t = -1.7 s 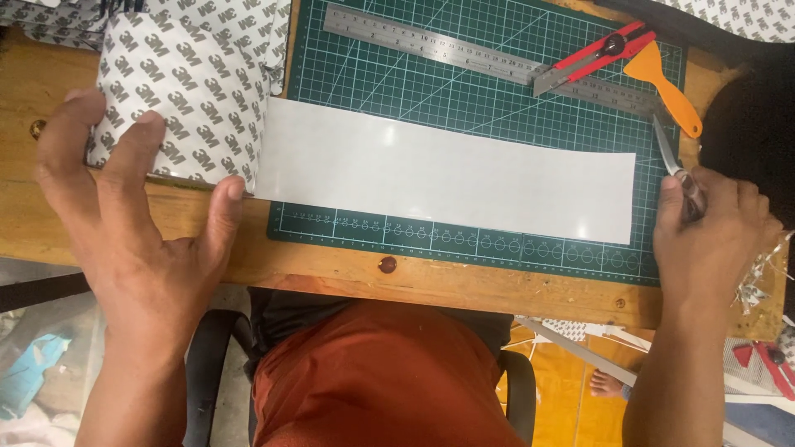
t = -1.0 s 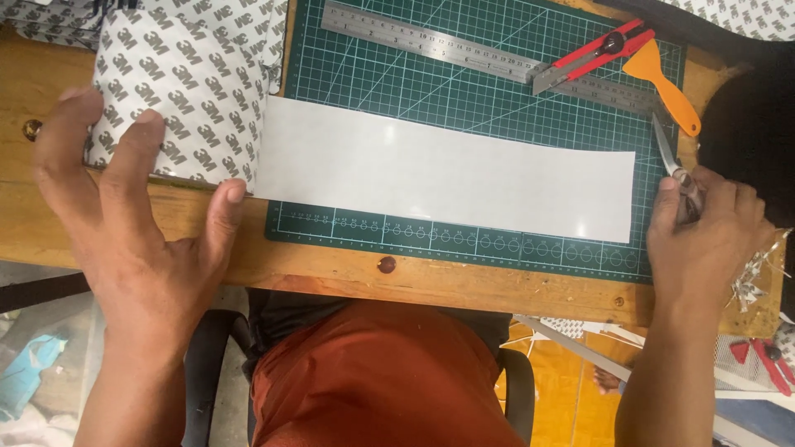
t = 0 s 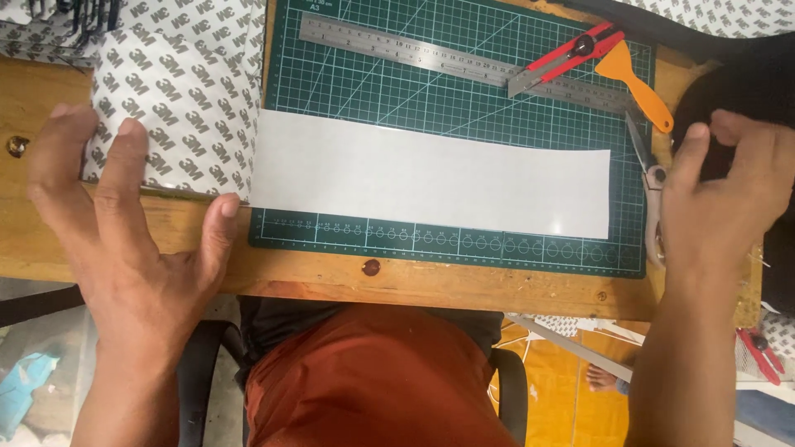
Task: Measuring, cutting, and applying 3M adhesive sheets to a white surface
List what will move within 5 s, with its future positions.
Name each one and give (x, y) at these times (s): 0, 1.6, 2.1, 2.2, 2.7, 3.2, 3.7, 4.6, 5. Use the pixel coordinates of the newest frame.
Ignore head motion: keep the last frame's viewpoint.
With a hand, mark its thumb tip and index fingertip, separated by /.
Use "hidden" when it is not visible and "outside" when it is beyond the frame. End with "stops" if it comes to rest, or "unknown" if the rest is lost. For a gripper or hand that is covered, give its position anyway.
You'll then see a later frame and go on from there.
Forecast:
3M-printed adhesive sheet: (727, 15) hidden outside outside (507, 149) (401, 228) (406, 188) (464, 167) (479, 170)
left hand: (230, 189)/(144, 131) (241, 186)/(156, 127) (240, 181)/(158, 126) (241, 179)/(162, 126) (296, 250)/(404, 170) (292, 267)/(286, 219) (280, 205)/(275, 232) (344, 188)/(327, 175) (356, 181)/(351, 180)

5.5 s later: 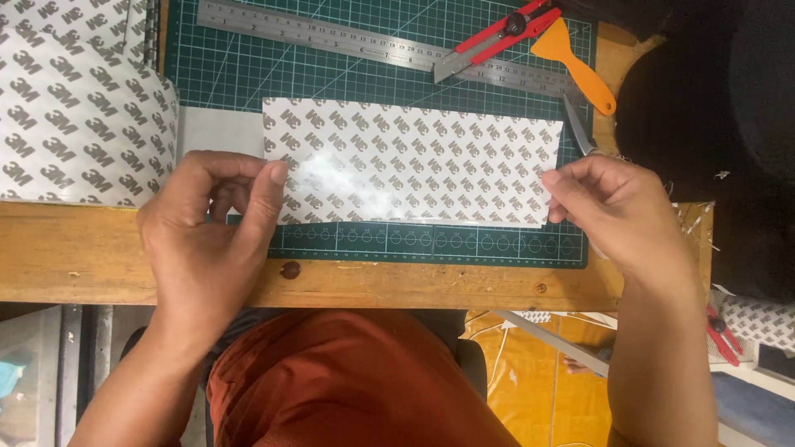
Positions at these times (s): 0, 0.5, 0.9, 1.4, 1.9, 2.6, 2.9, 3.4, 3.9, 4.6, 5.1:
left hand: (279, 171)/(261, 175) (278, 170)/(262, 178) (283, 170)/(267, 177) (292, 171)/(280, 178) (296, 171)/(279, 187) (297, 169)/(278, 185) stops
right hand: (544, 178)/(550, 193) (538, 179)/(547, 204) (535, 181)/(549, 214) (532, 183)/(545, 215) (529, 185)/(540, 218) (526, 183)/(537, 211) stops

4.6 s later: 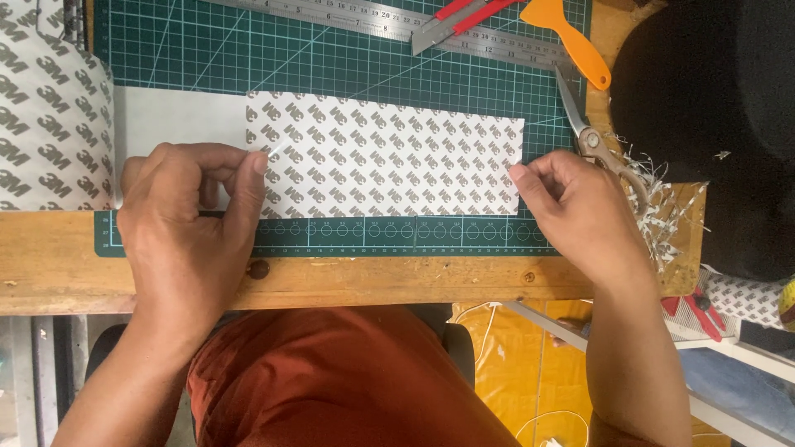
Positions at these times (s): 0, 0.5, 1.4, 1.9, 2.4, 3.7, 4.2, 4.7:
3M-printed adhesive sheet: (383, 156) (384, 158) (386, 157) (389, 157) (394, 159) (395, 157) (409, 160) (417, 161)
left hand: (259, 158)/(238, 171) (259, 158)/(238, 171) (261, 155)/(241, 171) (264, 157)/(241, 168) (268, 154)/(244, 164) (263, 151)/(238, 168) (290, 164)/(260, 186) (304, 166)/(274, 184)
right hand: (514, 172)/(528, 197) (513, 171)/(527, 196) (510, 172)/(529, 191) (511, 173)/(532, 184) (514, 175)/(539, 179) stops

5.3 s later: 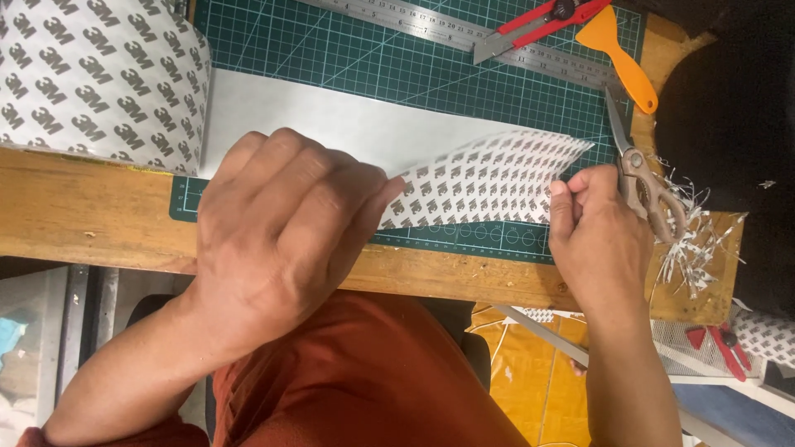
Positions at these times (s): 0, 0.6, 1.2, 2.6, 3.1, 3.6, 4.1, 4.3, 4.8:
3M-printed adhesive sheet: (478, 181) (450, 158) (445, 156) (451, 158) (445, 158) (444, 156) (454, 165) (458, 172) (456, 173)
left hand: (402, 177)/(366, 187) (343, 143)/(323, 147) (336, 140)/(313, 147) (354, 145)/(332, 151) (341, 144)/(324, 149) (338, 142)/(320, 145) (352, 153)/(329, 158) (354, 166)/(333, 166) (349, 167)/(333, 163)
right hand: (558, 185)/(577, 190) (559, 187)/(577, 193) (560, 190)/(580, 195) (546, 190)/(561, 183) (540, 196)/(554, 200) (541, 196)/(542, 192) (547, 197)/(548, 196) (546, 200)/(546, 203) (543, 211)/(541, 206)

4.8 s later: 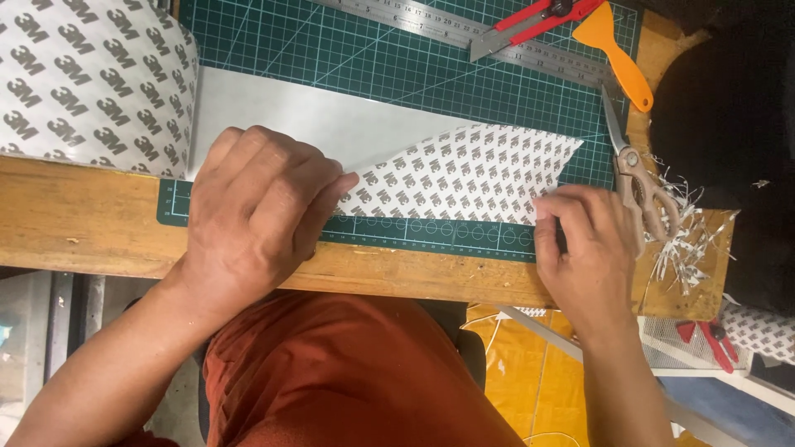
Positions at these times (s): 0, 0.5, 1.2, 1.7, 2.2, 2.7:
3M-printed adhesive sheet: (456, 174) (446, 168) (441, 165) stops
left hand: (348, 171)/(331, 167) (337, 158)/(330, 157) (332, 153)/(320, 152) (330, 150)/(314, 151) (329, 153)/(310, 157) (329, 147)/(300, 162)
right hand: (541, 211)/(539, 205) (542, 218)/(531, 206) (530, 264)/(511, 219) (527, 264)/(506, 220) (535, 268)/(513, 223) (537, 272)/(517, 220)

